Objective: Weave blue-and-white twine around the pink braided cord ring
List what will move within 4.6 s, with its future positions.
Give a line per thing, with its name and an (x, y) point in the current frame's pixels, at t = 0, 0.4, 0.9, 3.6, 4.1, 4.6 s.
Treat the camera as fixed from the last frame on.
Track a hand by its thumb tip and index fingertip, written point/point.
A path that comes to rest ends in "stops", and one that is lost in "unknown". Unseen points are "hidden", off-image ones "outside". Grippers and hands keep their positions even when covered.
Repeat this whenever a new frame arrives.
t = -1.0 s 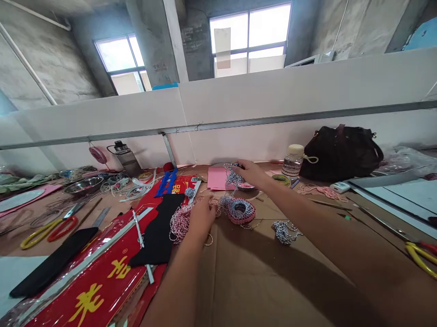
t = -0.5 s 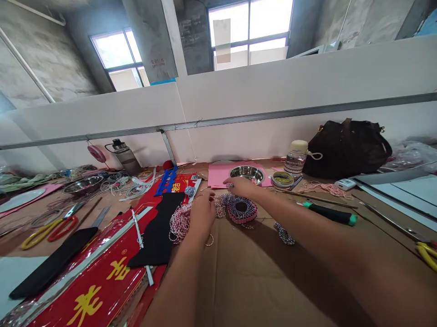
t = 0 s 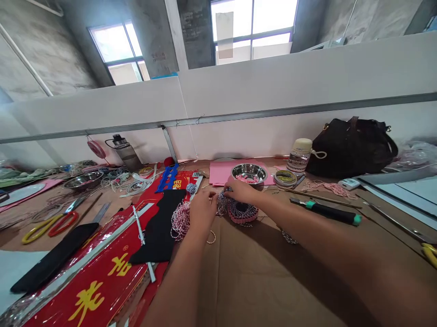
large blue-and-white twine bundle: (224, 193) (225, 188) (239, 188) hidden (392, 300) (393, 302)
small blue-and-white twine bundle: (289, 238) (289, 238) (289, 238) (289, 238) (246, 190) (212, 151)
left hand: (214, 194)/(215, 194) (220, 192)/(219, 190) (213, 190)/(215, 191) (277, 261)/(275, 260) (265, 193)/(269, 192) (215, 151)/(214, 145)
right hand: (225, 193)/(224, 190) (225, 185)/(224, 185) (234, 180)/(234, 184) unknown

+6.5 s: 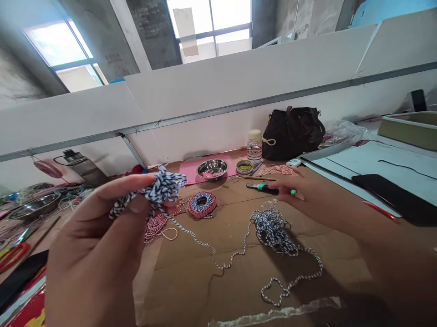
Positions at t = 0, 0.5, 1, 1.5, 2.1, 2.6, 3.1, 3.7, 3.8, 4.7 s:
large blue-and-white twine bundle: (272, 228) (272, 228) (272, 228) (272, 228) (266, 233) (258, 158) (185, 177) stops
small blue-and-white twine bundle: hidden (201, 200) (220, 210) (254, 230) (219, 223) (217, 235) (217, 240) (221, 211) (230, 210) (244, 228)
right hand: (281, 191)/(269, 186) (286, 211)/(275, 201) (282, 231)/(268, 205) (281, 221)/(271, 217) (289, 283)/(259, 226) (257, 158)/(253, 155) (176, 170)/(176, 167) (220, 200)/(218, 200) (226, 200)/(224, 204) (235, 216)/(229, 220)

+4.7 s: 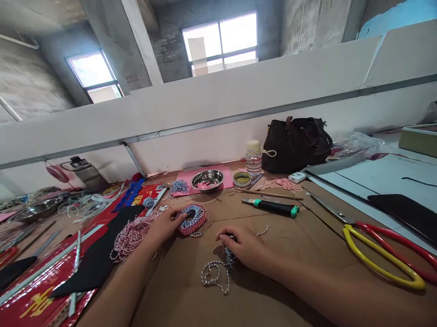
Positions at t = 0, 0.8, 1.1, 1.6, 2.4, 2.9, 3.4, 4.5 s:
small blue-and-white twine bundle: (230, 253) (226, 247) (225, 243) (229, 238) stops
pink braided cord ring: (191, 219) (198, 220) (199, 208) (220, 222) (223, 178) (230, 193) (224, 203) (223, 205)
left hand: (187, 213)/(186, 211) (190, 211)/(189, 206) (191, 204)/(189, 195) (212, 218)/(213, 209) (216, 218)/(221, 204) (217, 229)/(222, 227) (214, 221)/(217, 208) (205, 213)/(213, 207)
right hand: (223, 237)/(216, 241) (223, 240)/(218, 243) (227, 233)/(223, 222) (229, 220)/(227, 212) (234, 177)/(231, 177) (241, 190)/(240, 194) (232, 200)/(232, 200) (231, 202)/(230, 199)

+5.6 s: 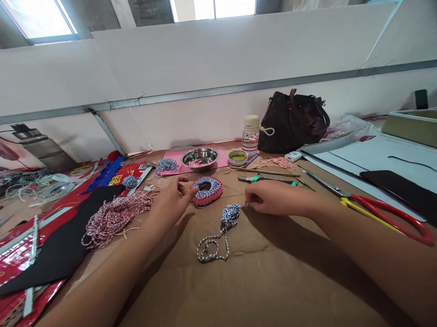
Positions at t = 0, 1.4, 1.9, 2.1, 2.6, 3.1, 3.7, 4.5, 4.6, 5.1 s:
thin metal needle: hidden (229, 203) (227, 207) (227, 208) hidden hidden (247, 165) hidden hidden hidden
left hand: (202, 188)/(194, 184) (230, 212)/(229, 203) (224, 212)/(227, 198) (221, 208)/(222, 212) (222, 215)/(224, 219) (220, 208)/(217, 213) (193, 188)/(197, 187) (200, 213)/(200, 217) (202, 214)/(202, 218) (211, 204)/(214, 209)
right hand: (252, 205)/(251, 207) (227, 210)/(228, 216) (229, 211)/(232, 217) (228, 212)/(235, 219) (229, 215)/(235, 221) (220, 211)/(213, 213) (231, 193)/(228, 198) (219, 204)/(208, 198) (213, 208)/(202, 205) (215, 209)/(213, 213)

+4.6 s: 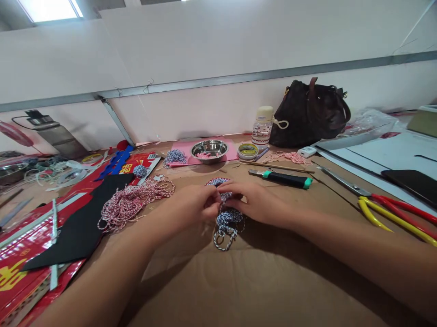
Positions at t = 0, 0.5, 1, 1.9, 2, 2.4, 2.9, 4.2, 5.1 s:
pink braided cord ring: (220, 189) (223, 186) (222, 192) (212, 176) (216, 176) (220, 170) (225, 175) (229, 209) (229, 208)
thin metal needle: hidden hidden hidden hidden (245, 168) hidden hidden (247, 179) hidden
left hand: (215, 206)/(215, 210) (225, 197)/(228, 202) (210, 192)/(214, 188) (206, 177)/(212, 169) (202, 181)/(211, 176) (204, 181)/(214, 183) (215, 187)/(216, 178) (231, 194)/(233, 195) (226, 194)/(224, 194)
right hand: (226, 201)/(215, 197) (228, 202)/(226, 205) (230, 192)/(233, 195) (245, 174)/(244, 182) (243, 176)/(243, 184) (246, 180)/(247, 188) (253, 167)/(254, 175) (235, 188)/(232, 189) (238, 185)/(234, 190)

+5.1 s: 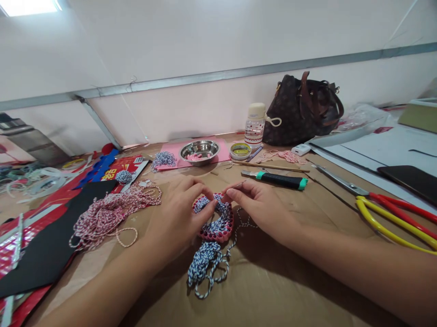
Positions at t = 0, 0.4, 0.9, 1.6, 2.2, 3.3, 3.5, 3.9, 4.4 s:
left hand: (214, 200)/(212, 201) (219, 202)/(220, 201) (216, 200)/(218, 203) (221, 203)/(222, 202) (215, 201)/(216, 202) (217, 198)/(217, 204) stops
right hand: (226, 191)/(222, 196) (224, 194)/(223, 201) (225, 193)/(224, 197) (227, 192)/(230, 198) (226, 191)/(228, 196) (226, 200)/(223, 201) (226, 201)/(222, 202) (227, 202)/(225, 206) (228, 200)/(227, 204)

